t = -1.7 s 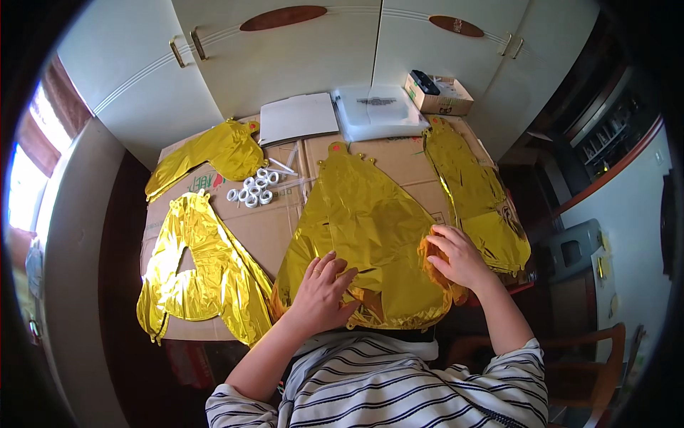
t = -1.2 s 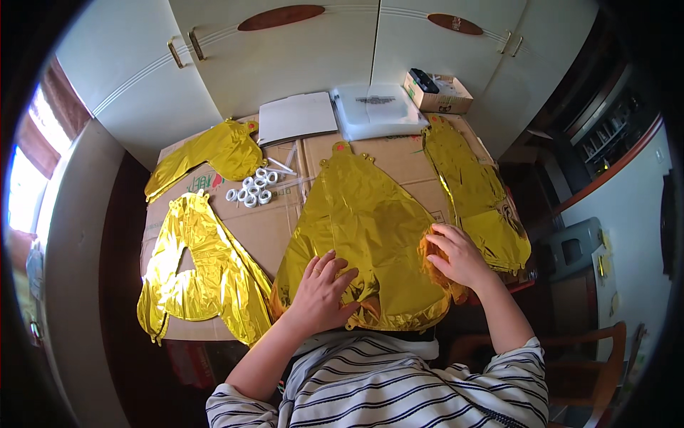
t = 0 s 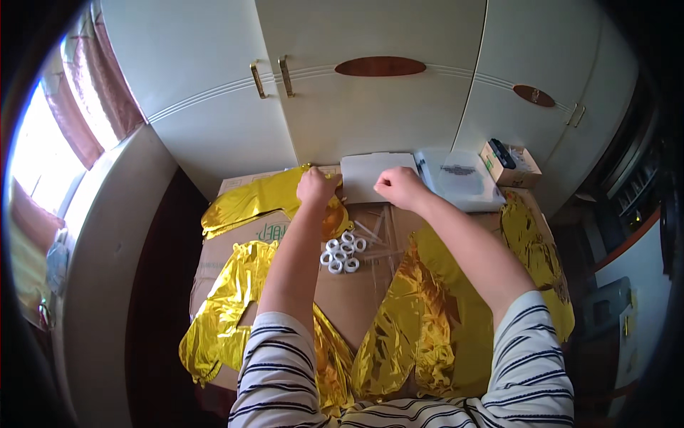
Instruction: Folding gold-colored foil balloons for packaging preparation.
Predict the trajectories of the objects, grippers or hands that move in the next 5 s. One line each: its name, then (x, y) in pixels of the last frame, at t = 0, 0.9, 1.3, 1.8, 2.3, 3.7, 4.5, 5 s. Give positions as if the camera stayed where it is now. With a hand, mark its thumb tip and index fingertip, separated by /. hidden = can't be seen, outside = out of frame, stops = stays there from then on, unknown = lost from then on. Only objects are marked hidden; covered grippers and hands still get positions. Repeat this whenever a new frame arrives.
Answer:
gold L-shaped foil balloon: (276, 195) (273, 193) (274, 195) (299, 197) (279, 197) (454, 161) (469, 366) (471, 345)
left hand: (339, 179)/(319, 178) (329, 185)/(313, 185) (324, 185)/(310, 189) (300, 177)/(304, 182) (233, 164)/(243, 162) (270, 136)/(345, 111) (365, 257)/(427, 263) (424, 257)/(418, 253)
right hand: (377, 187)/(380, 190) (331, 183)/(319, 181) (346, 186)/(335, 184) (337, 190)/(334, 190) (319, 201)/(321, 199) (561, 155)/(543, 136) (544, 427)/outside (530, 390)/(529, 388)

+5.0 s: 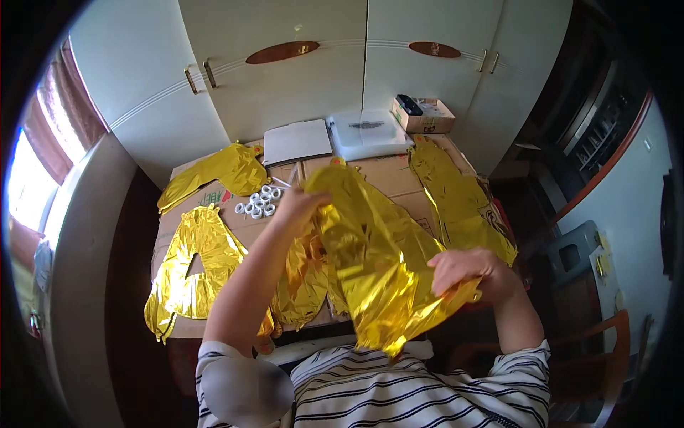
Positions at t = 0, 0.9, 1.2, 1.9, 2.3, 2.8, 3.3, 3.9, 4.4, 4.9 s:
gold L-shaped foil balloon: (379, 262) (366, 250) (365, 246) (368, 249) (371, 252) (374, 259) (368, 259) (372, 254) (376, 253) (378, 252)
left hand: (327, 192)/(324, 192) (318, 186)/(316, 166) (315, 208)/(316, 193) (331, 226)/(333, 206) (328, 224)/(330, 204) (328, 225)/(329, 205) (325, 253)/(328, 230) (342, 275)/(342, 246) (345, 279)/(345, 248) (344, 245)/(339, 219)
right hand: (447, 298)/(440, 292) (427, 285)/(425, 278) (438, 269)/(436, 264) (434, 285)/(430, 278) (447, 297)/(429, 289) (432, 312)/(430, 316) (422, 301)/(420, 297) (433, 286)/(433, 287) (431, 289)/(430, 291) (430, 292)/(430, 293)

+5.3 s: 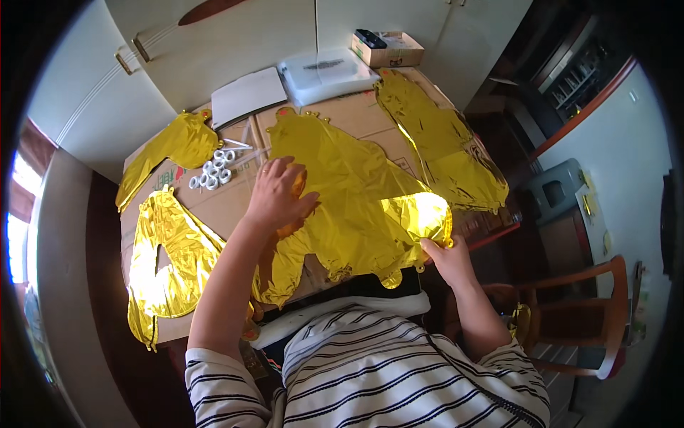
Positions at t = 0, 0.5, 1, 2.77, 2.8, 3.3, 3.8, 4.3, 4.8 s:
left hand: (310, 194)/(302, 166) (333, 231)/(336, 199) (340, 241)/(337, 207) (330, 233)/(338, 209) (330, 231)/(338, 209) (330, 226)/(338, 206) (331, 228)/(338, 207) (364, 230)/(378, 207) (362, 231)/(375, 197)
right hand: (424, 240)/(424, 243) (423, 239)/(425, 235) (421, 245)/(422, 236) (381, 248)/(374, 227) (381, 248)/(374, 228) (382, 245)/(374, 222) (379, 245)/(371, 223) (378, 245)/(369, 219) (396, 255)/(382, 238)

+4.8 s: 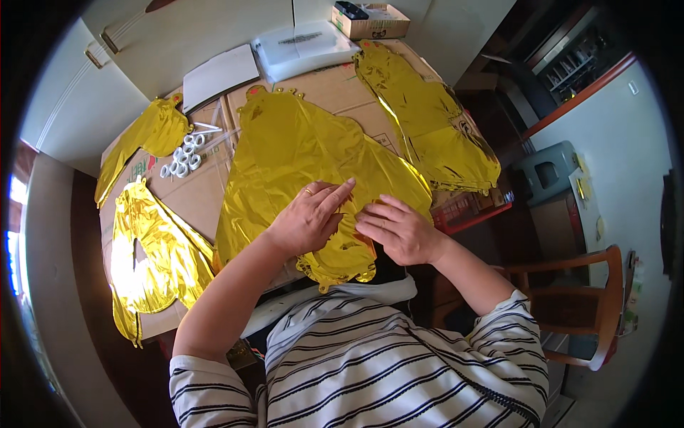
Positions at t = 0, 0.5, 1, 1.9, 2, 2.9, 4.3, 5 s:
gold L-shaped foil balloon: (337, 177) (339, 178) (333, 175) (330, 171) (328, 171) (310, 172) (314, 187) (315, 188)
left hand: (338, 215)/(351, 178) (336, 217)/(351, 180) (336, 212)/(350, 183) (338, 213)/(348, 199) (339, 214)/(349, 199) (340, 216)/(352, 198) (310, 152)/(319, 135) (310, 146)/(317, 133)
right hand: (376, 240)/(359, 222) (372, 237)/(362, 224) (381, 253)/(373, 245) (360, 127)/(371, 124) (353, 129)/(365, 124) (334, 159)/(325, 150) (330, 169)/(319, 157) (350, 188)/(339, 178)

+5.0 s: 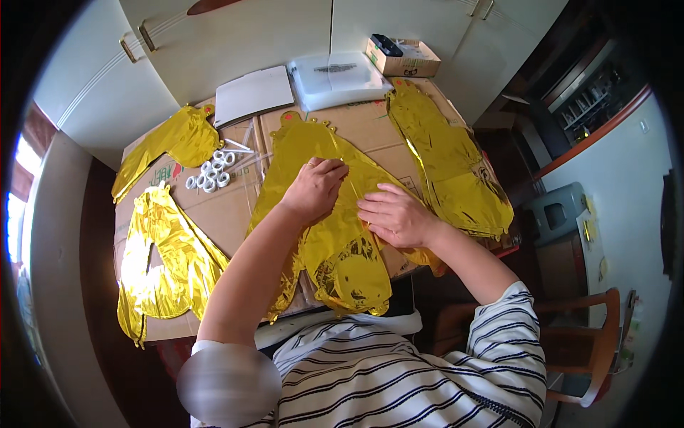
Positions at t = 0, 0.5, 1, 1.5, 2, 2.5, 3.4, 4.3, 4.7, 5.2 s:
gold triangular foil balloon: (283, 182) (283, 182) (283, 182) (283, 182) (283, 182) (276, 238) (318, 212) (319, 221) (324, 224) (329, 224)
gold L-shaped foil balloon: (340, 223) (340, 227) (338, 227) (333, 227) (327, 223) (327, 230) (348, 249) (348, 249) (356, 300) (361, 300)
left hand: (337, 180)/(346, 168) (339, 178)/(344, 169) (338, 177)/(345, 169) (335, 177)/(344, 167) (268, 217)/(262, 200) (260, 302)/(216, 276) (264, 276)/(235, 242) (279, 278)/(248, 237) (300, 278)/(288, 231) (316, 255)/(312, 222)
right hand: (372, 226)/(363, 215) (373, 225)/(360, 211) (365, 230)/(361, 215) (364, 229)/(360, 215) (366, 214)/(363, 207) (365, 193)/(361, 188) (435, 248)/(432, 261) (372, 218)/(373, 198) (354, 236)/(347, 214) (357, 233)/(348, 210)

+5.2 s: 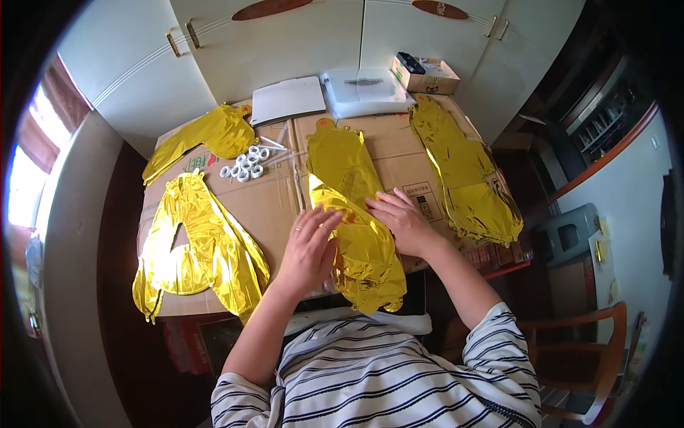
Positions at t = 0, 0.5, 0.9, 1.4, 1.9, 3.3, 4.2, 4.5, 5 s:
left hand: (338, 243)/(338, 212) (347, 257)/(344, 223) (341, 256)/(340, 219) (323, 250)/(326, 221) (330, 243)/(326, 224) (354, 253)/(361, 230) (337, 239)/(342, 214) (329, 241)/(332, 212) (331, 234)/(335, 221)
right hand: (377, 230)/(370, 210) (380, 217)/(371, 203) (369, 240)/(363, 225) (370, 238)/(365, 225) (384, 269)/(383, 251) (391, 256)/(387, 237) (384, 261)/(377, 241) stops

